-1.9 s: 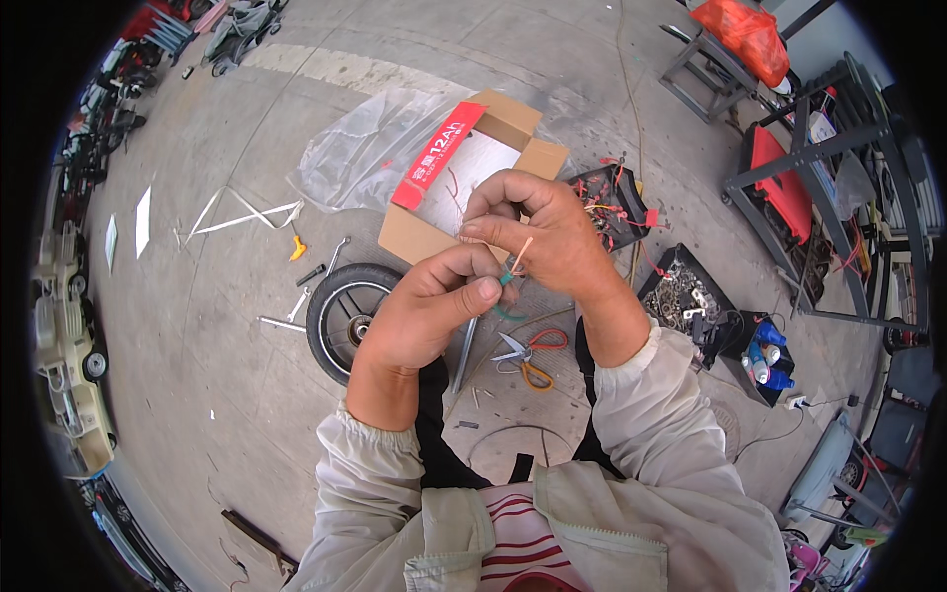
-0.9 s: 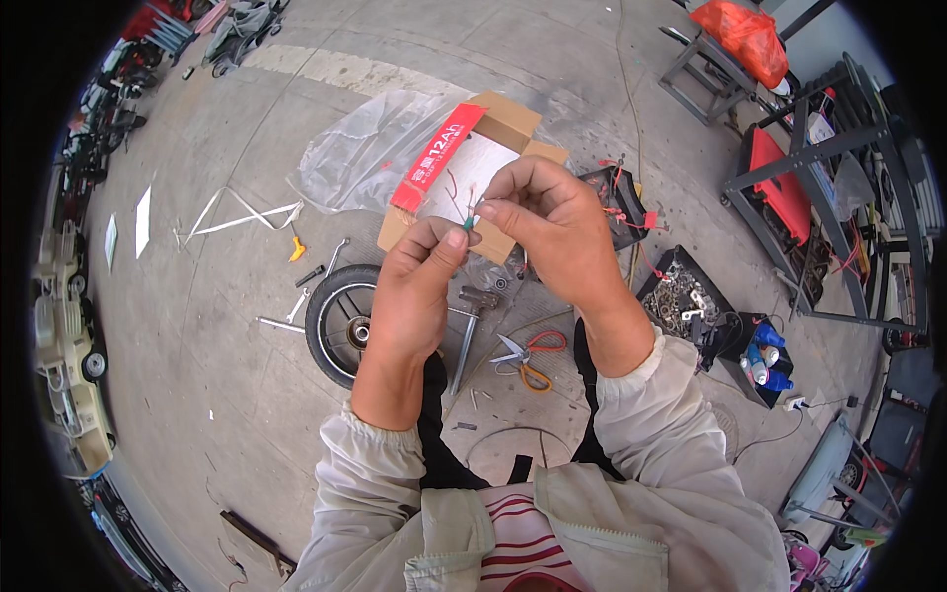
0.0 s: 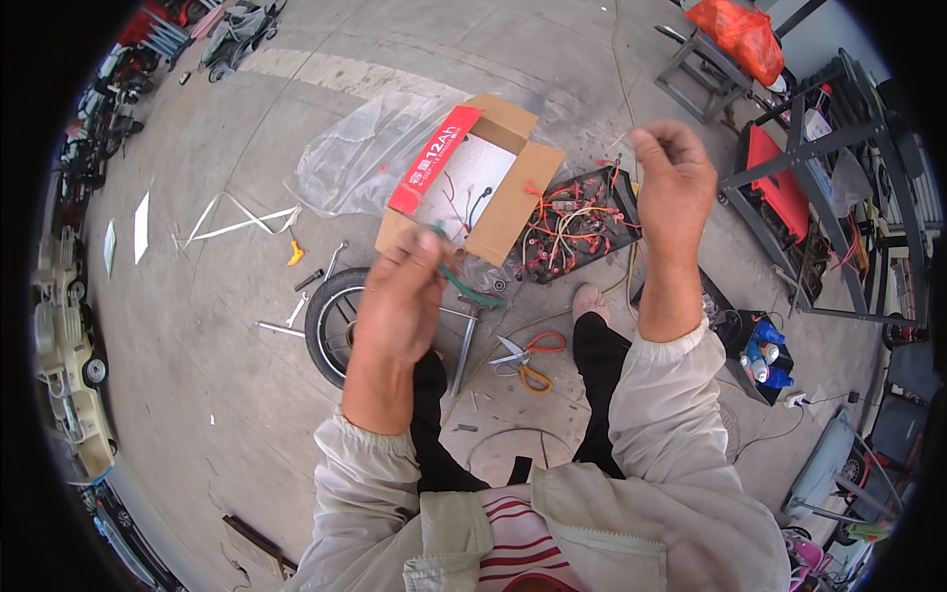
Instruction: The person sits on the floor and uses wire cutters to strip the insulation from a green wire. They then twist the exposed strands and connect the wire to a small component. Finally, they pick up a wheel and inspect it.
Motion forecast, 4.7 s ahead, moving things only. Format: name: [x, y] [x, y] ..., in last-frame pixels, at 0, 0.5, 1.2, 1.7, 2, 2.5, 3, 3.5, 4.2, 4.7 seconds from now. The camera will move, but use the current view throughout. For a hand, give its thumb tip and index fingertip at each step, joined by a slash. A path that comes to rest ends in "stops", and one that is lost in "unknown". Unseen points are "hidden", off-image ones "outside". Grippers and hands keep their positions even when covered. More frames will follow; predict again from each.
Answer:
green insulated wire: [453, 280] [490, 264] [465, 279] [489, 257] [471, 278] [501, 277] [494, 277] [473, 267] [488, 300] [485, 300]
left hand: [432, 236]/[445, 243] [477, 256]/[485, 262] [453, 234]/[471, 244] [488, 247]/[494, 260] [442, 242]/[461, 242] [486, 266]/[492, 266] [460, 246]/[481, 244] [459, 232]/[474, 238] [486, 235]/[498, 256] [470, 233]/[487, 252]
right hand: [631, 132]/[634, 134] [488, 224]/[489, 217] [504, 197]/[484, 189] [508, 191]/[512, 184] [617, 142]/[620, 140] [484, 227]/[480, 223] [485, 195]/[474, 195] [483, 215]/[480, 211] [498, 199]/[492, 191] [499, 191]/[492, 184]

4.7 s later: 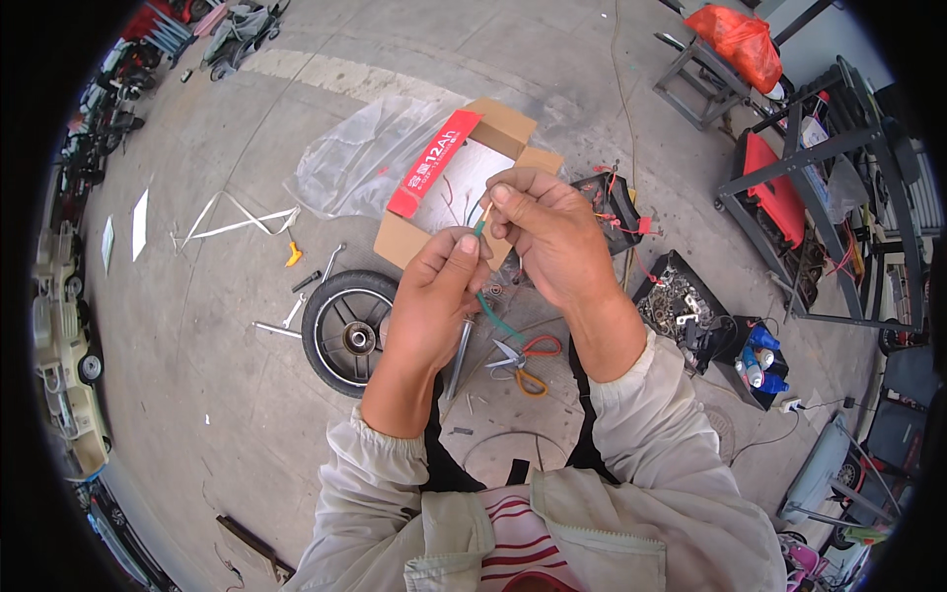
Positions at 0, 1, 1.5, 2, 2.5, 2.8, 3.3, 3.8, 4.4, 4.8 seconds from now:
green insulated wire: [484, 300] [453, 302] [463, 276] [480, 320] [467, 335] [442, 267] [488, 200] [478, 149] stops
bundle of bare copper strands: hidden [441, 281] [460, 278] [457, 280] [455, 283] [454, 285] [444, 276] [423, 249] [449, 225] [447, 245]
left hand: [469, 235]/[486, 254] [431, 226]/[451, 243] [443, 226]/[472, 230] [483, 259]/[499, 274] [477, 253]/[493, 272] [395, 211]/[422, 217] [403, 231]/[417, 197] [411, 224]/[425, 196] [430, 207]/[454, 205] [402, 203]/[428, 202]
right hand: [498, 194]/[492, 187] [554, 161]/[544, 158] [496, 202]/[485, 200] [479, 220]/[470, 221] [484, 219]/[475, 218] [468, 240]/[466, 236] [482, 201]/[483, 211] [433, 263]/[438, 280] [466, 241]/[462, 272] [463, 251]/[457, 277]

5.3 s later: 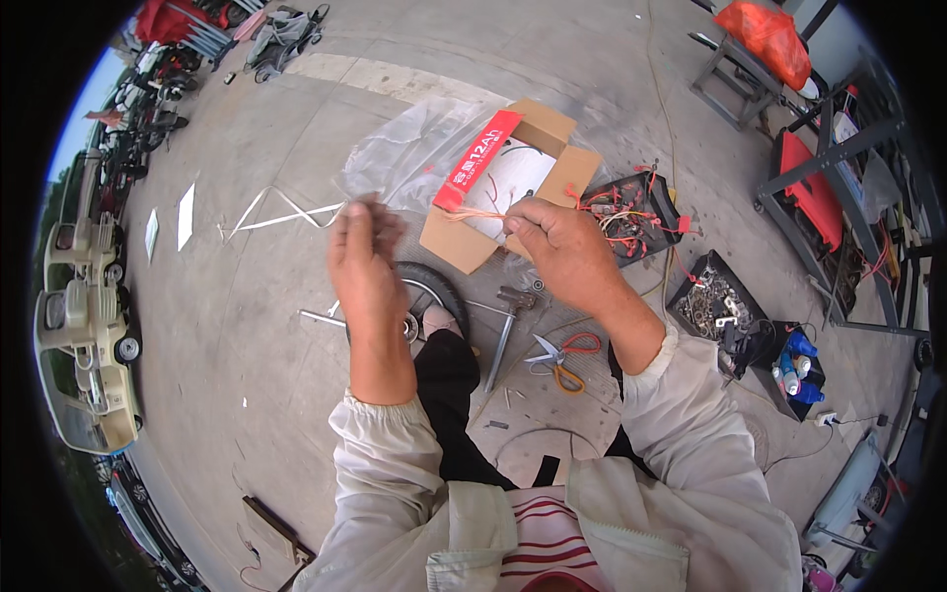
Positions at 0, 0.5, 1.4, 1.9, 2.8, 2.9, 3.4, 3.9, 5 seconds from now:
bundle of bare copper strands: [488, 216] [515, 469] [512, 514] [504, 524] [506, 543] [504, 539] [472, 511] [488, 537] [496, 531]
left hand: [356, 204]/[378, 194] [501, 476]/[501, 474] [491, 521]/[499, 525] [490, 526]/[495, 528] [473, 527]/[476, 527] [469, 519]/[474, 527] [466, 511]/[477, 524] [473, 536]/[471, 535] [483, 536]/[487, 541]
right hand: [513, 223]/[513, 225] [542, 473]/[544, 468] [534, 524]/[533, 517] [507, 538]/[514, 521] [506, 548]/[473, 545] [512, 554]/[470, 540] [524, 577]/[485, 542] [503, 541]/[509, 542] [510, 535]/[495, 532]

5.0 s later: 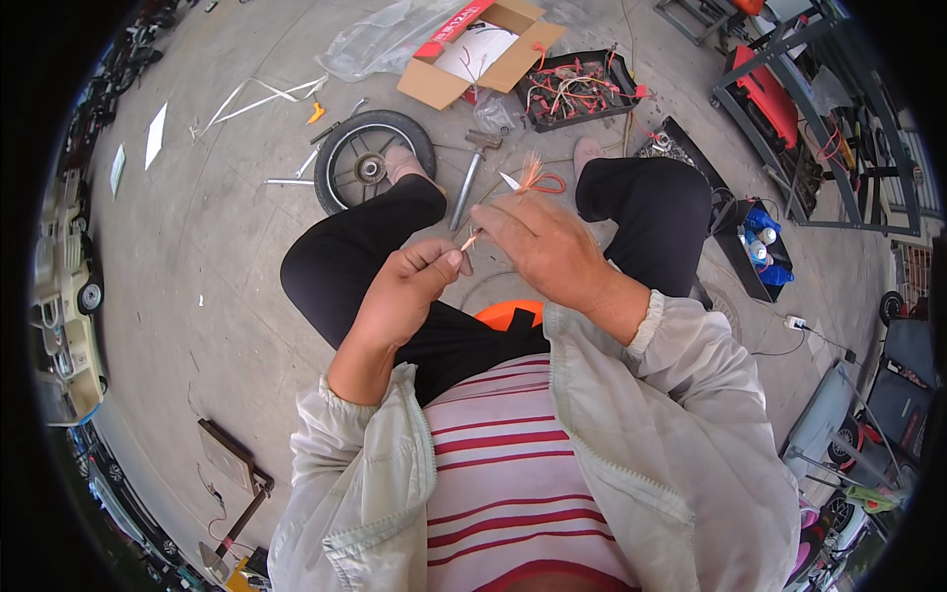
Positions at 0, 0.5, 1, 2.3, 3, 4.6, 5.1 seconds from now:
bundle of bare copper strands: [475, 237] [505, 218] [474, 278] [473, 226] [423, 167] [465, 166] [471, 226]
left hand: [458, 254]/[463, 272] [458, 237]/[460, 233] [449, 271]/[457, 265] [454, 241]/[455, 266] [408, 192]/[413, 195] [443, 204]/[448, 224] [440, 226]/[449, 219]
right hand: [493, 238]/[476, 224] [509, 224]/[464, 229] [494, 277]/[509, 299] [516, 234]/[496, 203] [551, 210]/[504, 234] [576, 163]/[561, 134] [502, 230]/[500, 246]

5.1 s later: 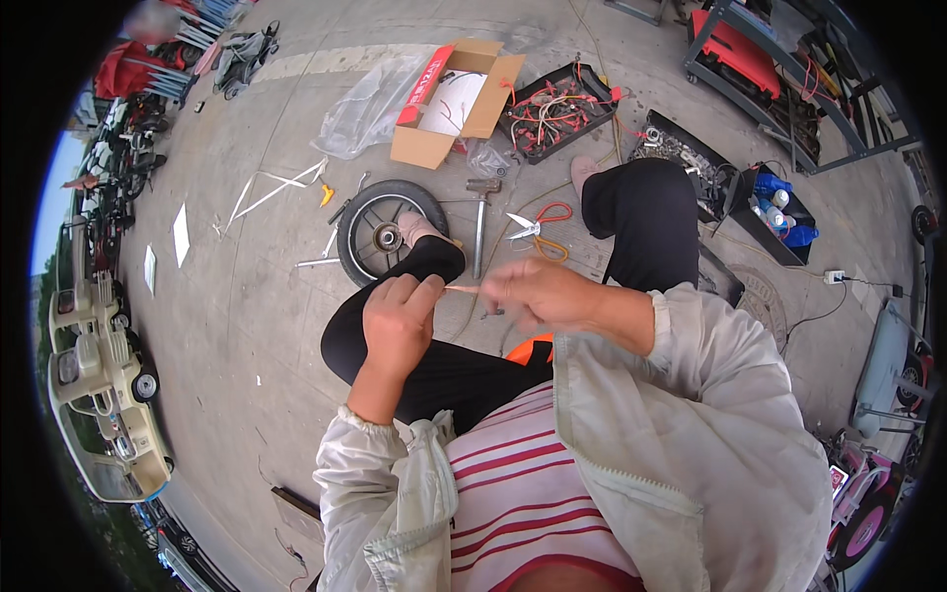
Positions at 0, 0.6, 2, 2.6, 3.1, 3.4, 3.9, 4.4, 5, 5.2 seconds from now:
bundle of bare copper strands: [463, 289] [463, 258] [458, 285] [474, 290] [474, 321] [472, 323] [479, 312] [466, 309] [455, 283] [467, 299]
left hand: [438, 294]/[443, 287] [439, 273]/[441, 270] [444, 273]/[452, 276] [462, 291]/[467, 296] [463, 320]/[466, 342] [470, 335]/[463, 351] [463, 321]/[467, 315] [456, 317]/[461, 337] [444, 301]/[450, 321] [454, 310]/[461, 329]
right hand: [490, 286]/[494, 300] [493, 261]/[490, 286] [488, 293]/[477, 274] [487, 296]/[491, 288] [497, 319]/[499, 317] [494, 321]/[500, 315] [494, 293]/[495, 318] [492, 306]/[464, 286] [480, 286]/[474, 250] [487, 305]/[493, 283]

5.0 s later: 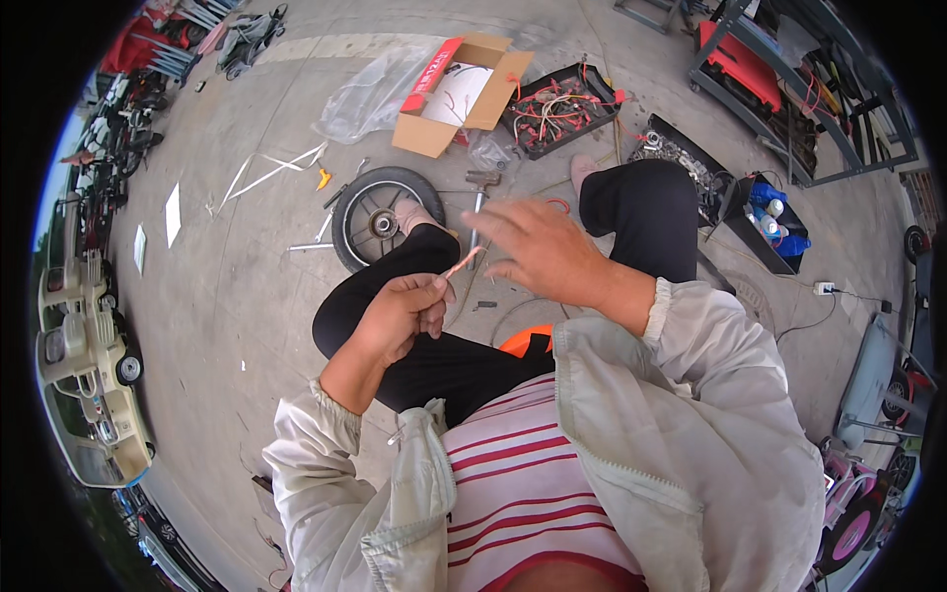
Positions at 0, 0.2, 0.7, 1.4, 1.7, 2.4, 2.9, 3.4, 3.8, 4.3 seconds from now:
bundle of bare copper strands: [460, 263] [472, 280] [473, 270] [471, 276] [461, 237] [427, 106] hidden hidden hidden hidden
cream-white wires with terminals: [546, 107] [546, 107] [546, 107] [546, 107] [546, 107] [546, 107] [546, 107] [552, 115] [562, 89] [564, 73]
left hand: [447, 281]/[453, 301] [458, 289]/[464, 310] [451, 281]/[457, 303] [463, 285]/[460, 291] [453, 246]/[447, 244] [427, 115]/[431, 122] [536, 136]/[534, 131] [551, 157]/[541, 160] [549, 106]/[549, 116] [549, 61]/[553, 75]
right hand: [487, 266]/[483, 230] [491, 286]/[498, 265] [489, 274]/[487, 249] [486, 279]/[492, 287] [480, 227]/[494, 241] [420, 118]/[422, 113] [465, 57]/[471, 54] [468, 49]/[478, 52] [475, 41]/[483, 44] [485, 23]/[491, 26]

